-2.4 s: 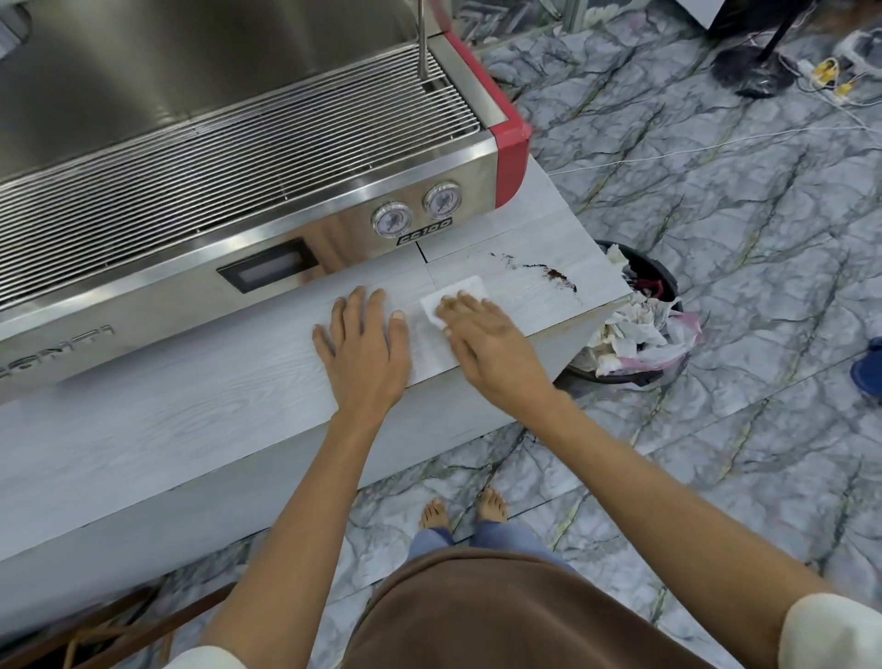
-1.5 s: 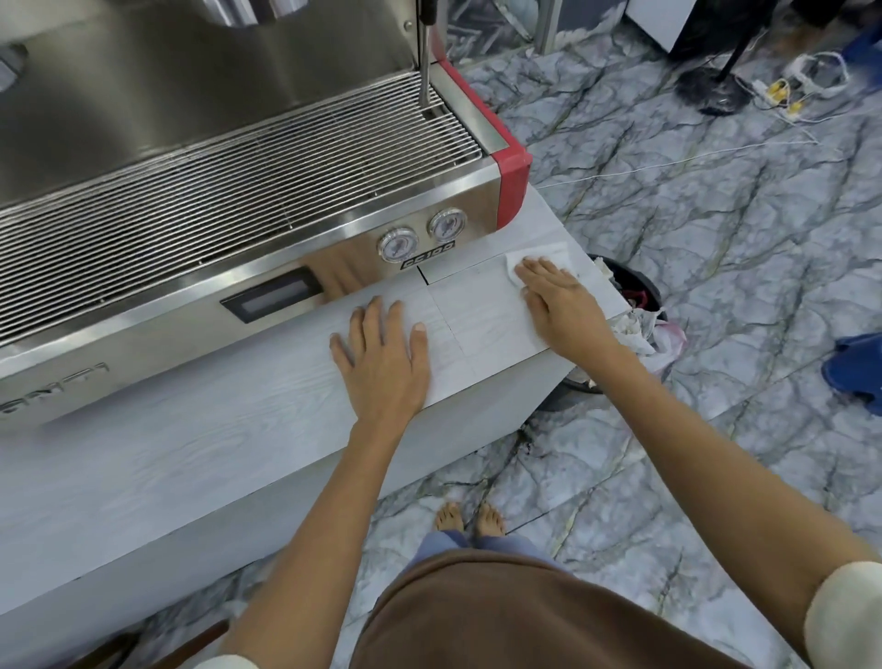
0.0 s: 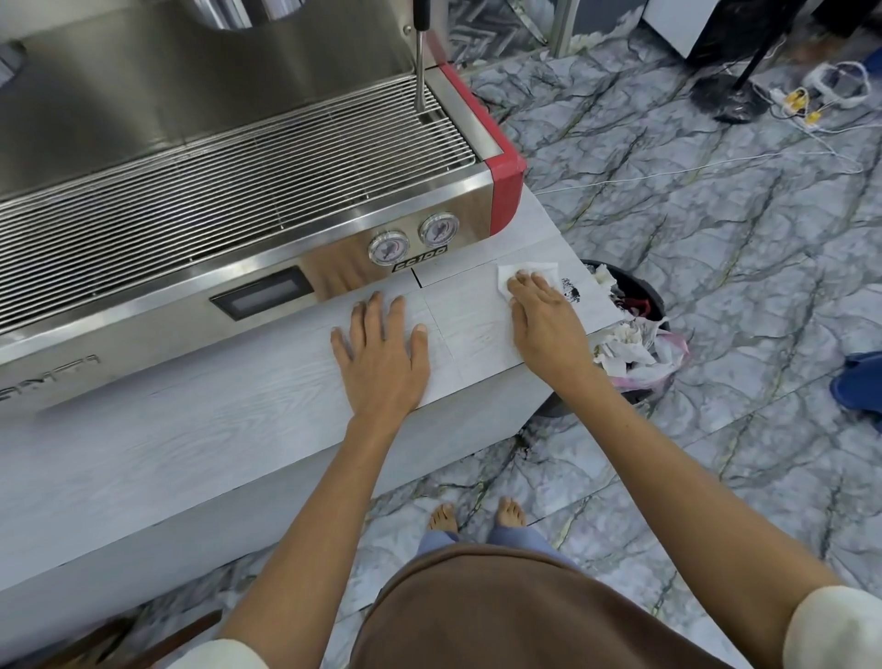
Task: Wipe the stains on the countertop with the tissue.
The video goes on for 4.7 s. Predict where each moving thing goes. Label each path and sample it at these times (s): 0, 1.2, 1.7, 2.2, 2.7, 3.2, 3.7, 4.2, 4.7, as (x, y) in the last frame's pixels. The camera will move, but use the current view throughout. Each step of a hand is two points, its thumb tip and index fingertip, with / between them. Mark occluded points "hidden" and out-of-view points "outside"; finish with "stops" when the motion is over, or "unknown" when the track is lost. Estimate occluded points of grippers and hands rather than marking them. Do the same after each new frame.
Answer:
white tissue: (528, 280) (523, 273) (524, 273) (458, 267) (498, 295) (527, 299) (500, 302) (521, 263) (500, 299)
left hand: (413, 329)/(396, 303) (456, 292)/(435, 266) (456, 317)/(443, 283) (418, 335)/(397, 302) (420, 335)/(398, 303) (430, 337)/(409, 307) (451, 329)/(427, 301) stops
right hand: (523, 304)/(517, 286) (518, 302)/(510, 275) (519, 296)/(511, 278) (457, 298)/(444, 270) (495, 326)/(486, 304) (528, 340)/(517, 311) (509, 346)/(493, 313) (519, 296)/(509, 267) (513, 340)/(493, 307)

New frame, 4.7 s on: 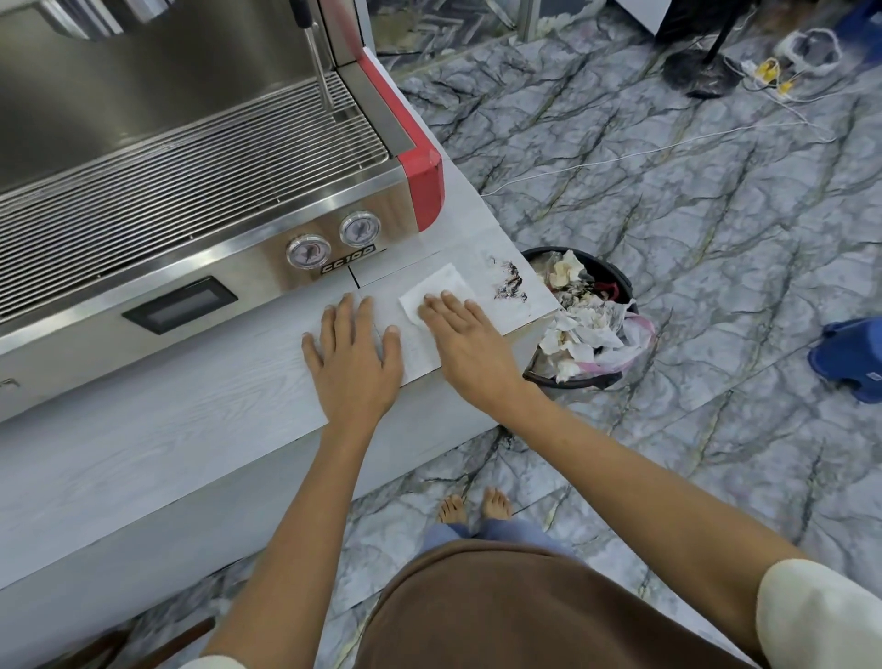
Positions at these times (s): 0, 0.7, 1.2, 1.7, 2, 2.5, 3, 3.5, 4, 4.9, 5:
white tissue: (434, 295) (512, 257) (556, 236) (470, 268) (462, 260) (531, 231) (436, 248) (499, 221) (477, 275) (588, 238) (605, 236)
left hand: (386, 330)/(365, 302) (389, 333)/(368, 303) (426, 311)/(397, 286) (428, 307)/(399, 282) (429, 308)/(398, 282) (428, 309)/(399, 282) (424, 311)/(396, 285) (424, 311)/(398, 285) (424, 311)/(398, 284) (538, 264)/(513, 240) (564, 257)/(539, 235)
right hand: (450, 335)/(429, 304) (531, 299)/(510, 265) (577, 262)/(560, 240) (483, 303)/(464, 279) (454, 299)/(452, 274) (533, 254)/(521, 238) (444, 277)/(426, 257) (522, 236)/(510, 224) (473, 312)/(471, 285) (597, 256)/(586, 241) (614, 252)/(603, 237)

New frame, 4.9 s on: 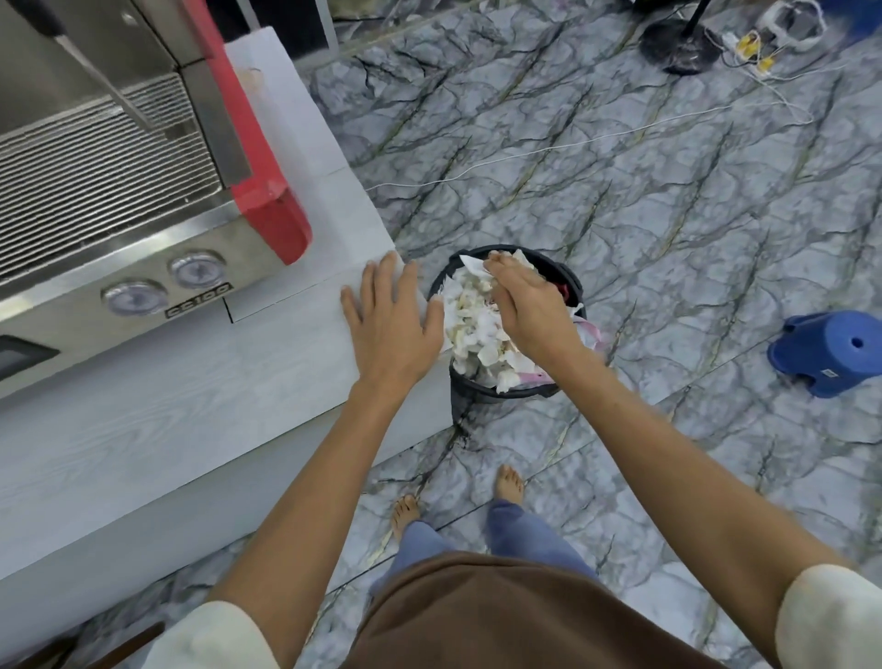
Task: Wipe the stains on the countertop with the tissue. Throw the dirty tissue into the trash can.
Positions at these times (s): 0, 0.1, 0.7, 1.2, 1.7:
white tissue: (492, 265) (512, 261) (558, 280) (525, 315) (517, 327)
left hand: (432, 297)/(409, 266) (462, 289)/(441, 260) (534, 305)/(515, 278) (510, 335)/(497, 319) (506, 338)/(494, 324)
right hand: (501, 286)/(492, 267) (521, 281)/(512, 261) (570, 286)/(563, 278) (537, 319)/(533, 319) (520, 341)/(527, 327)

